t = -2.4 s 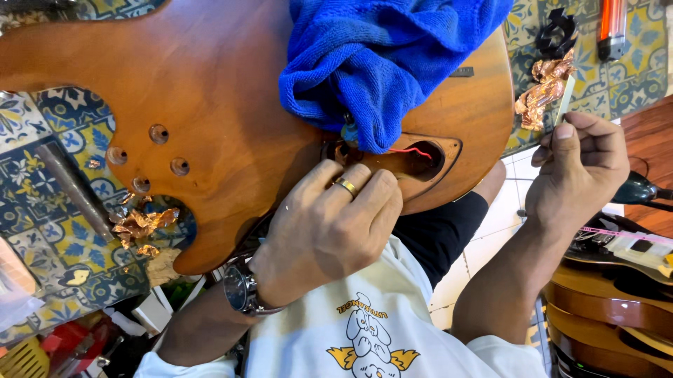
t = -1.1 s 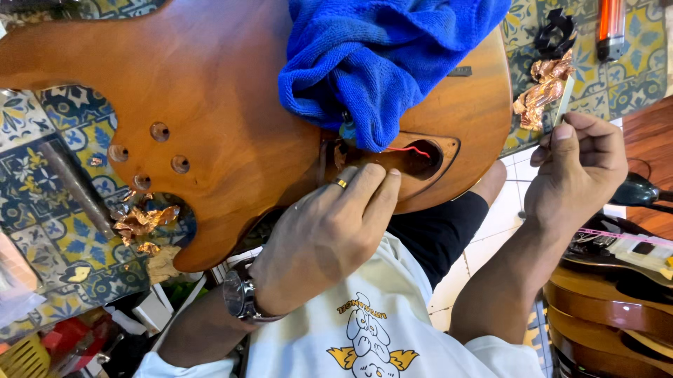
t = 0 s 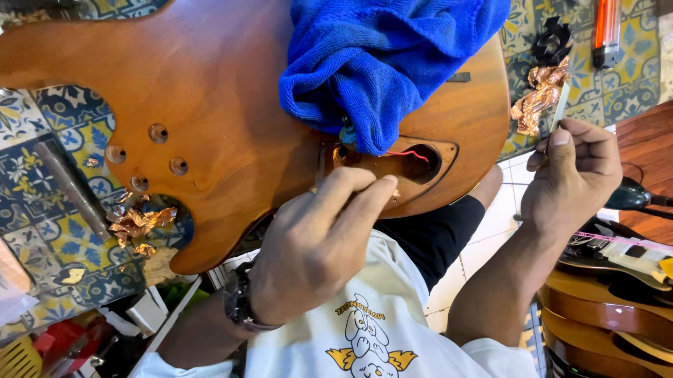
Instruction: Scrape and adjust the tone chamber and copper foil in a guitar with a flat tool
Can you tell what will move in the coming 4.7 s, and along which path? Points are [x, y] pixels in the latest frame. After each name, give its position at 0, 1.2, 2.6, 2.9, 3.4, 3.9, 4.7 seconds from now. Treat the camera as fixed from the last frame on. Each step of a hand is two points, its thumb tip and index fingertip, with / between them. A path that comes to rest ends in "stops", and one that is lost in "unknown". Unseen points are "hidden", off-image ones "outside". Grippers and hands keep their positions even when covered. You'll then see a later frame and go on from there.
left hand: [362, 192]/[390, 182] [367, 187]/[367, 212] [348, 210]/[375, 188] [369, 282]/[368, 287] [411, 265]/[426, 274] [391, 229]/[420, 222] [391, 181]/[388, 208]

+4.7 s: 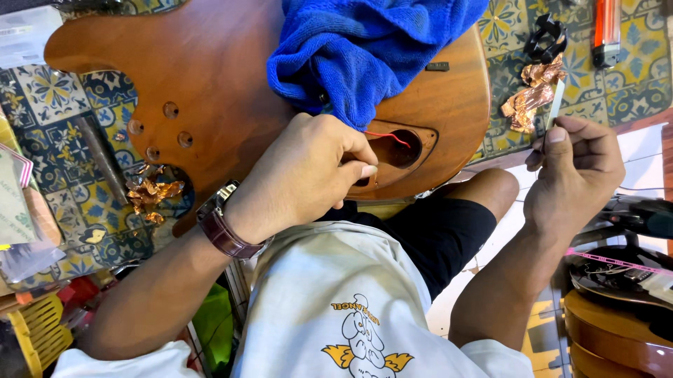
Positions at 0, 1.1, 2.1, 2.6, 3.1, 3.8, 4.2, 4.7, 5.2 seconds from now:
left hand: [369, 163]/[365, 188] [367, 168]/[370, 185] [373, 169]/[372, 184] [366, 170]/[372, 182] [369, 170]/[372, 184] [371, 170]/[370, 183] [371, 173]/[371, 186] [372, 175]/[368, 187] [341, 267]/[343, 280]

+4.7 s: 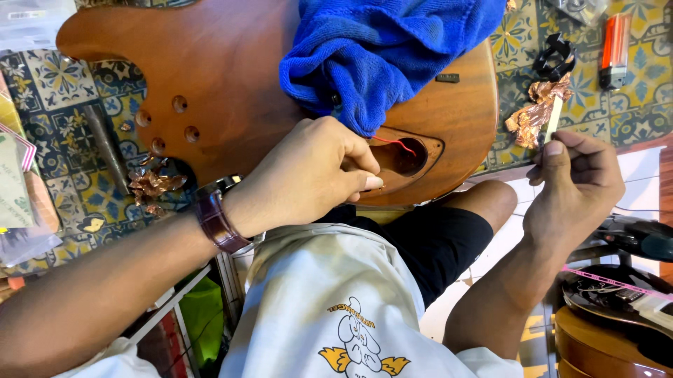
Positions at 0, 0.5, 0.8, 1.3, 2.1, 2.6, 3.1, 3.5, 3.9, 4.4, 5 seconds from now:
blue microfiber cloth: [381, 53] [381, 53] [381, 53] [381, 53] [381, 53] [381, 53] [381, 53] [419, 37] [418, 34] [337, 37] [200, 129]
left hand: [376, 181]/[372, 193] [343, 273]/[344, 286] [416, 276]/[406, 271] [387, 286]/[400, 289] [352, 136]/[349, 165] [379, 247]/[386, 259] [335, 163]/[336, 167] [356, 158]/[385, 106] [336, 147]/[399, 82] [308, 150]/[337, 102] [324, 206]/[327, 155]
right hand: [555, 140]/[559, 139] [560, 142]/[561, 139] [565, 142]/[563, 136] [565, 143]/[571, 132] [566, 162]/[568, 154] [564, 169]/[570, 166] [433, 183]/[436, 176] [408, 172]/[406, 169] [421, 167]/[418, 160] [391, 169]/[389, 150] [363, 176]/[345, 158]

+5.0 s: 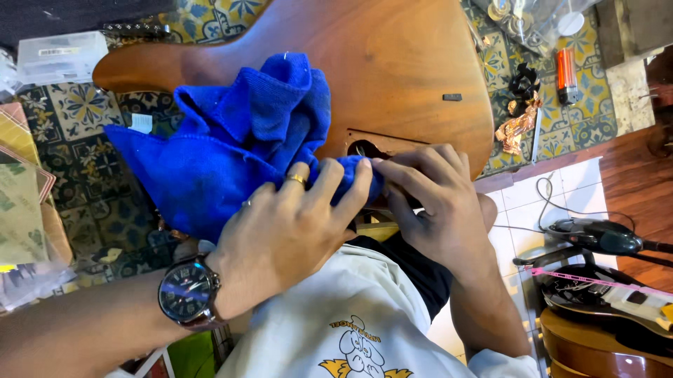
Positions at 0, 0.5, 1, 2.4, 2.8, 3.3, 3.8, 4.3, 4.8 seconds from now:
blue microfiber cloth: [240, 145] [235, 138] [228, 133] [225, 137] [246, 139] stops
red wire: hidden [397, 168] [365, 138] hidden [406, 165] stops
left hand: [356, 209]/[362, 160] [371, 254]/[360, 190] [353, 211]/[371, 182] [349, 127]/[338, 154] [374, 137]/[357, 156] [368, 128]/[355, 143] [380, 142]/[361, 156] [380, 143]/[367, 146] [384, 128]/[371, 130]
right hand: [387, 181]/[372, 165] [421, 171]/[416, 162] [422, 121]/[385, 145] [406, 165]/[386, 164] [418, 181]/[403, 182] stops

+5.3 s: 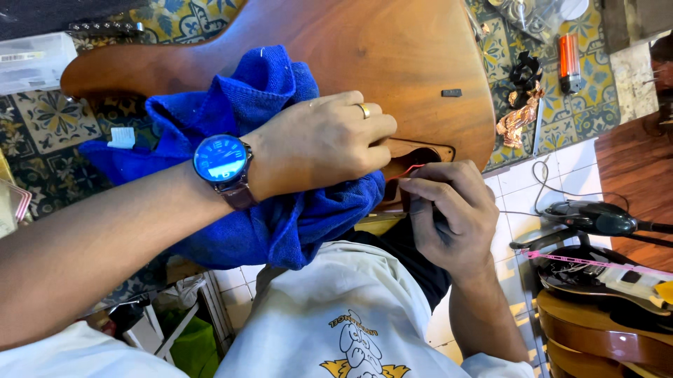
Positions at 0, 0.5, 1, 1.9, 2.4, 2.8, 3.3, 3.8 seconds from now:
blue microfiber cloth: [237, 142] [237, 142] [237, 142] [221, 140] [222, 151] [212, 156] stops
red wire: [411, 169] [410, 170] [404, 170] [395, 169] [390, 169] hidden hidden hidden
left hand: [370, 141]/[362, 156] [316, 89]/[326, 109] [163, 127]/[139, 143] [315, 142]/[318, 160] [357, 237]/[348, 187] [321, 213]/[339, 190] stops
right hand: [423, 184]/[402, 185] [423, 184]/[403, 186] [421, 180]/[404, 181] [396, 206]/[361, 196] [405, 242]/[433, 220] [376, 275]/[389, 212] [376, 253]/[398, 193] [369, 262]/[374, 199]

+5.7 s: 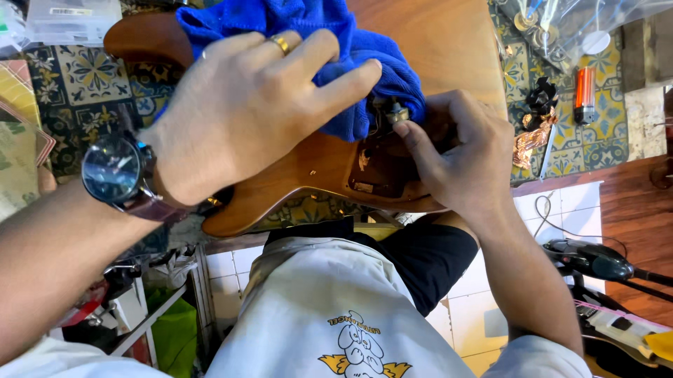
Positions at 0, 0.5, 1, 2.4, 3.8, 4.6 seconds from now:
blue microfiber cloth: [316, 58] [355, 138] [390, 103] [384, 83] [416, 67] [384, 76]
left hand: [312, 61]/[361, 68] [392, 38]/[380, 54] [421, 142]/[462, 81] [329, 118]/[321, 123] [389, 113]/[428, 78] [389, 210]/[356, 170]
right hand: [401, 122]/[422, 118] [418, 118]/[437, 134] [442, 179]/[505, 95] [467, 87]/[469, 71] [523, 102]/[523, 32] [489, 144]/[491, 89]

